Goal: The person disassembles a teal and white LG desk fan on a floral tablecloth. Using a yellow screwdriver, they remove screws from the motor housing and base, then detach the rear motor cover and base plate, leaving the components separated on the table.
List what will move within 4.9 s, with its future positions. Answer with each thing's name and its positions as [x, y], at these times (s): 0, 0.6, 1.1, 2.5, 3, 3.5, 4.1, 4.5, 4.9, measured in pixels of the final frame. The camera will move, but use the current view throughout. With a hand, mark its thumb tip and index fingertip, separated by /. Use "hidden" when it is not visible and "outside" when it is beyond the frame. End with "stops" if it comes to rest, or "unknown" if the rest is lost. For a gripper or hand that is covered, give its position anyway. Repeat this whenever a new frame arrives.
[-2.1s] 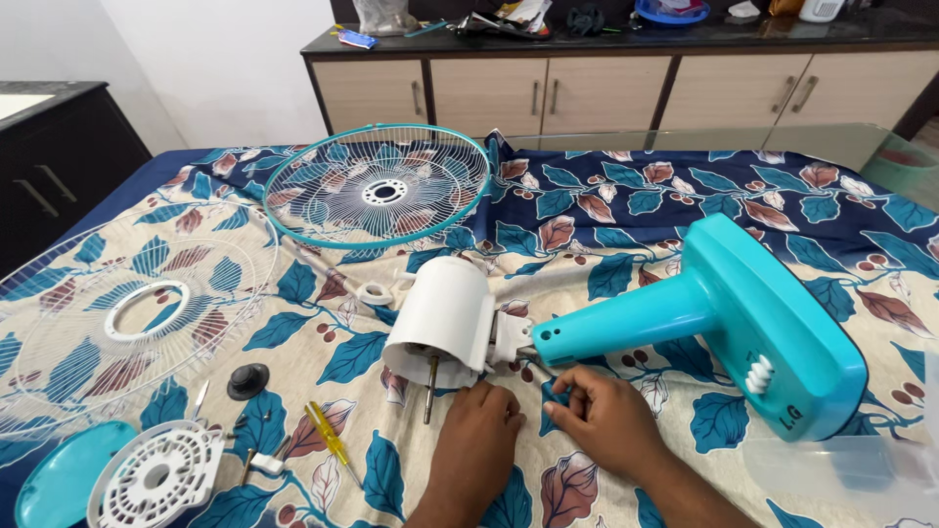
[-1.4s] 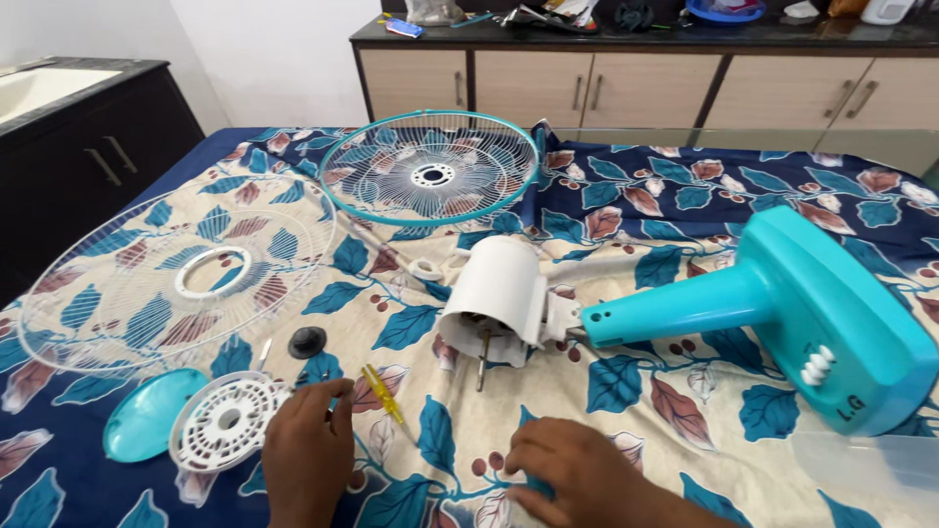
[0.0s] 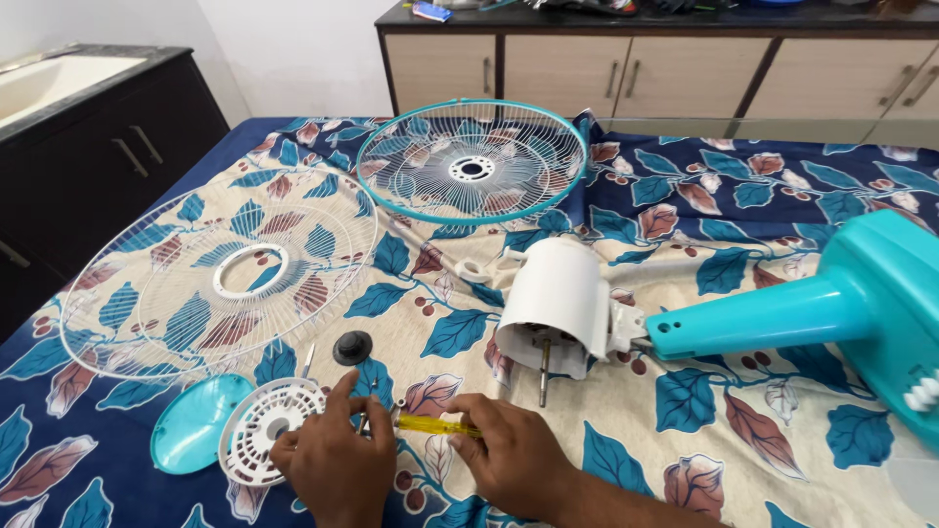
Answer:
yellow screwdriver: [420, 424] [706, 351] [747, 357] [679, 344] [687, 352] [725, 402] outside outside [788, 477]
teal and white desk fan body: [778, 312] [778, 312] [778, 312] [778, 312] [780, 309] [774, 314] [765, 315] [770, 333] [769, 332]
left hand: [371, 402]/[352, 380] [371, 401]/[352, 378] [510, 326]/[460, 302] [546, 405]/[517, 302] [541, 387]/[510, 306] [543, 385]/[496, 313] [537, 372]/[482, 323] [545, 374]/[481, 322] [528, 362]/[473, 325]
right hand: [452, 438]/[453, 407] [662, 361]/[666, 374] [707, 342]/[689, 335] [688, 360]/[657, 369] [665, 364]/[653, 368] [682, 380]/[677, 367] outside [932, 441]/outside [715, 451]/[777, 435]

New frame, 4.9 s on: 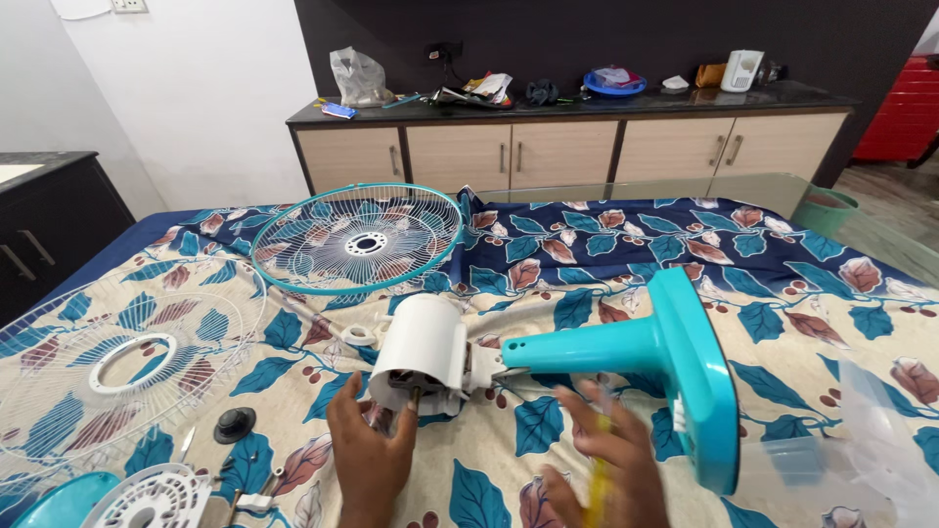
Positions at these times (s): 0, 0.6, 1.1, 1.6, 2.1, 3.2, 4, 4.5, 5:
yellow screwdriver: [600, 462] [516, 420] [630, 430] [720, 438] [715, 426] [686, 422] [496, 481] [448, 467] [511, 467]
teal and white desk fan body: [609, 349] [606, 347] [619, 342] [635, 325] [634, 317] [561, 338] [556, 347] [556, 347] [547, 342]
left hand: [408, 405]/[354, 377] [416, 379]/[433, 407] [443, 320]/[449, 345] [499, 256]/[497, 276] [503, 283]/[485, 272] [486, 365]/[476, 325] [515, 517]/[495, 467] [453, 479]/[436, 453] [510, 511]/[497, 469]
right hand: [547, 452]/[582, 427] [481, 440]/[500, 379] [762, 382]/[820, 363] [689, 419]/[722, 411] [683, 408]/[716, 397] [646, 409]/[686, 387] [513, 522]/[491, 448] [619, 411]/[684, 383] [622, 424]/[615, 392]

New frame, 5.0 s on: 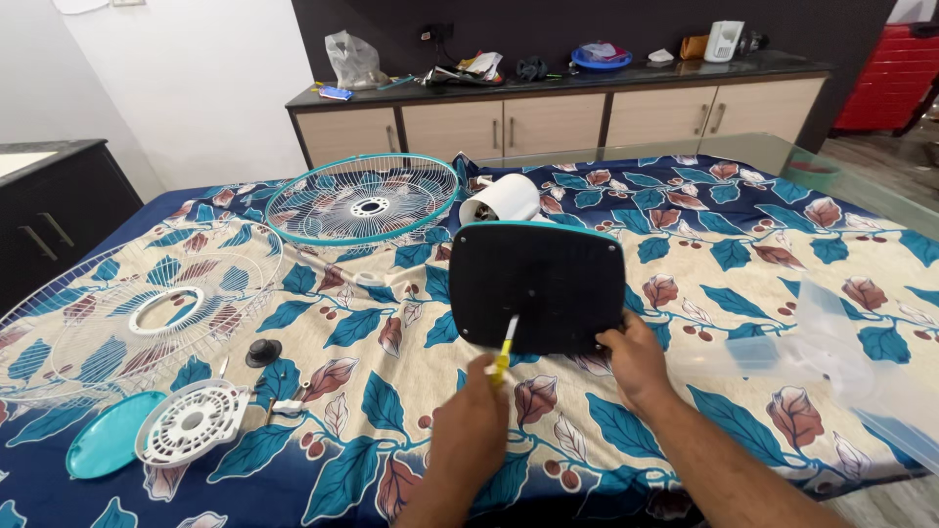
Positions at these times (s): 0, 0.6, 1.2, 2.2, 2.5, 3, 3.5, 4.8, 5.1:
yellow screwdriver: [503, 356] [562, 389] [557, 387] [558, 365] [571, 292] [569, 276] [566, 277] [580, 277] [583, 296]
teal and white desk fan body: [534, 270] [528, 273] [527, 273] [525, 266] [525, 255] [526, 248] [524, 250] [523, 251] [531, 249]
left hand: [503, 389]/[492, 360] [558, 404]/[550, 397] [550, 399]/[543, 394] [547, 376]/[549, 379] [559, 305]/[565, 312] [558, 287]/[563, 293] [554, 289]/[556, 288] [564, 280]/[584, 298] [561, 302]/[593, 305]
right hand: [600, 333]/[594, 309] [591, 345]/[592, 317] [594, 347]/[599, 320] [588, 342]/[593, 315] [611, 282]/[617, 248] [612, 252]/[599, 238] [611, 256]/[597, 242] [606, 266]/[600, 248] [610, 262]/[604, 242]

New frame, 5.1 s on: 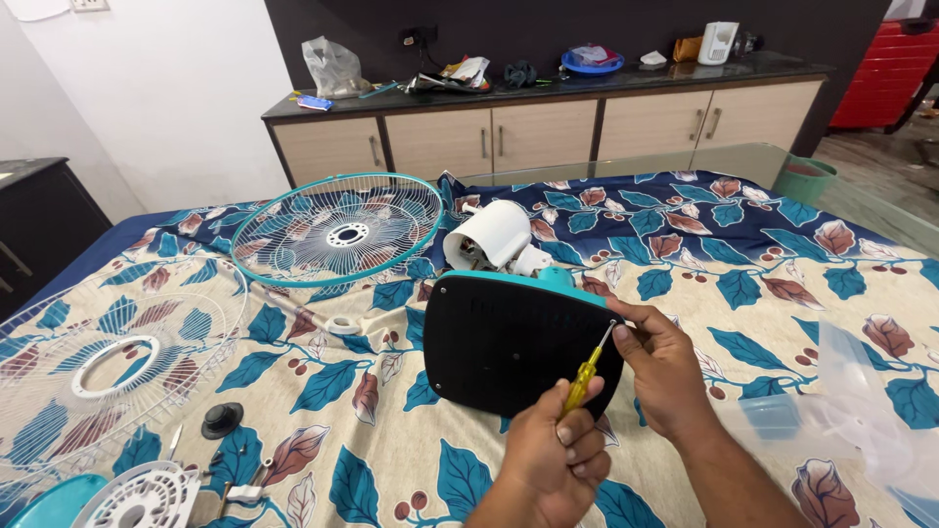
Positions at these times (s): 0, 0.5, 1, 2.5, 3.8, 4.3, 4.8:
yellow screwdriver: [584, 377] [509, 393] [438, 465] [432, 450] [428, 446] [427, 436] [420, 435]
teal and white desk fan body: [522, 315] [511, 317] [511, 317] [508, 311] [519, 317] [502, 311] [502, 311]
left hand: [559, 383]/[597, 388] [488, 395]/[509, 422] [412, 378]/[410, 351] [423, 385]/[439, 359] [429, 394]/[443, 369] [432, 497]/[419, 443] [429, 472]/[409, 459]
right hand: [613, 329]/[605, 305] [522, 406]/[504, 395] [442, 448]/[423, 454] [432, 435]/[422, 444] [429, 435]/[417, 455] [431, 430]/[416, 443] [431, 431]/[404, 440]

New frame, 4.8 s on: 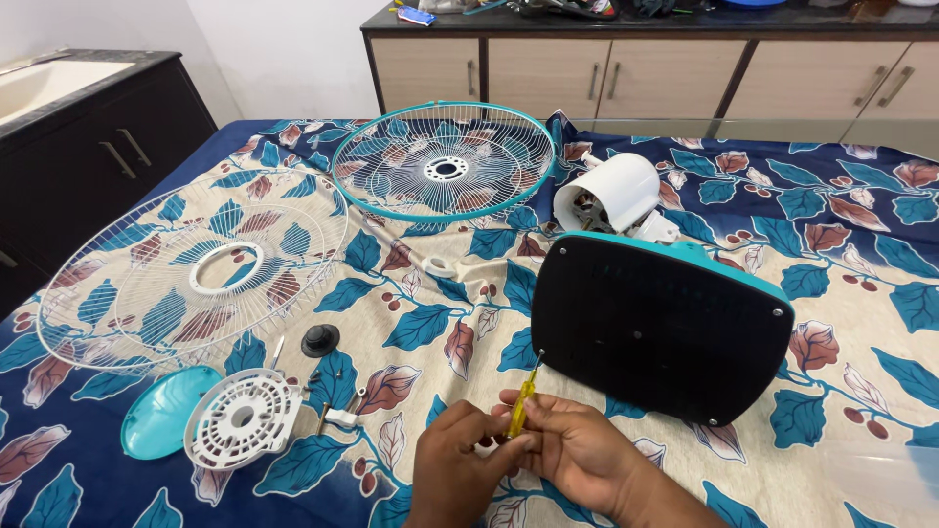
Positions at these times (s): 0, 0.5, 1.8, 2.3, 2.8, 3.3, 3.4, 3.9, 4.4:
yellow screwdriver: [522, 402] [531, 402] [506, 383] [508, 383] [507, 387] [503, 400] [500, 395] [552, 402] [543, 415]
left hand: [530, 443]/[509, 424] [529, 446]/[517, 431] [491, 421]/[480, 401] [492, 406]/[480, 400] [486, 398]/[482, 383] [493, 406]/[478, 396] [490, 406]/[473, 397] [514, 473]/[532, 451] [519, 338]/[522, 317]
right hand: [533, 400]/[503, 403] [534, 384]/[523, 405] [718, 362]/[825, 362] [701, 356]/[729, 327] [693, 357]/[716, 334] [731, 363]/[827, 351] [706, 368]/[750, 368] [545, 405]/[520, 408] [548, 411]/[523, 415]

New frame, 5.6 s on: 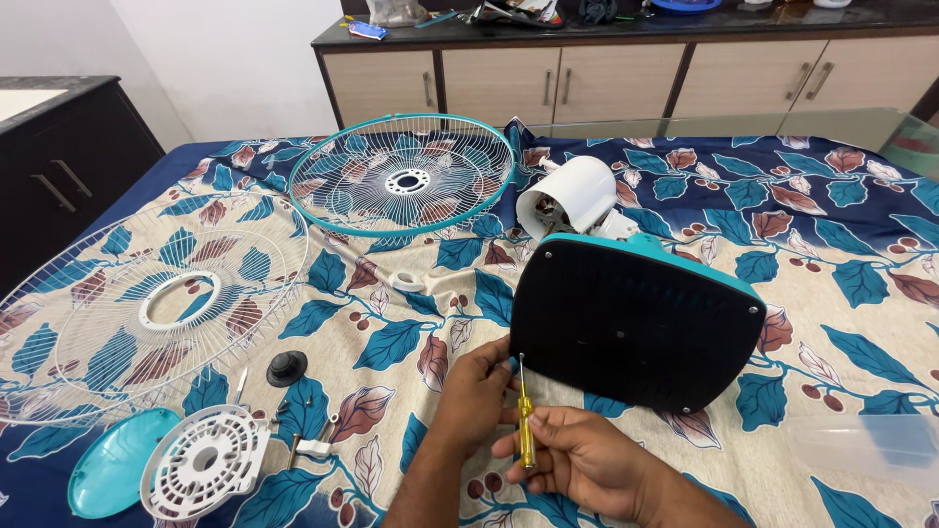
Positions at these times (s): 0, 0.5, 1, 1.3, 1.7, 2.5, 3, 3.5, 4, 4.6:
yellow screwdriver: [525, 419] [527, 412] [525, 416] [531, 418] [532, 416] [563, 418] [561, 424] [562, 423] [563, 423] [549, 443]
small silver base screw: [521, 355] [521, 355] [521, 355] [521, 355] [521, 355] [525, 364] [524, 365] [524, 365] [459, 376] [381, 389]
left hand: [511, 365]/[525, 338] [509, 367]/[525, 343] [510, 368]/[525, 346] [513, 368]/[526, 346] [517, 367]/[520, 345] [529, 369]/[520, 360] [525, 365]/[508, 370] [528, 376]/[508, 359] [520, 366]/[506, 380] [386, 389]/[380, 384]
right hand: [538, 414]/[503, 420] [536, 404]/[510, 412] [532, 411]/[512, 414] [539, 406]/[509, 403] [537, 409]/[521, 412] [547, 397]/[547, 410] [543, 401]/[539, 414] [541, 401]/[542, 414] [543, 402]/[537, 412] [515, 444]/[525, 437]

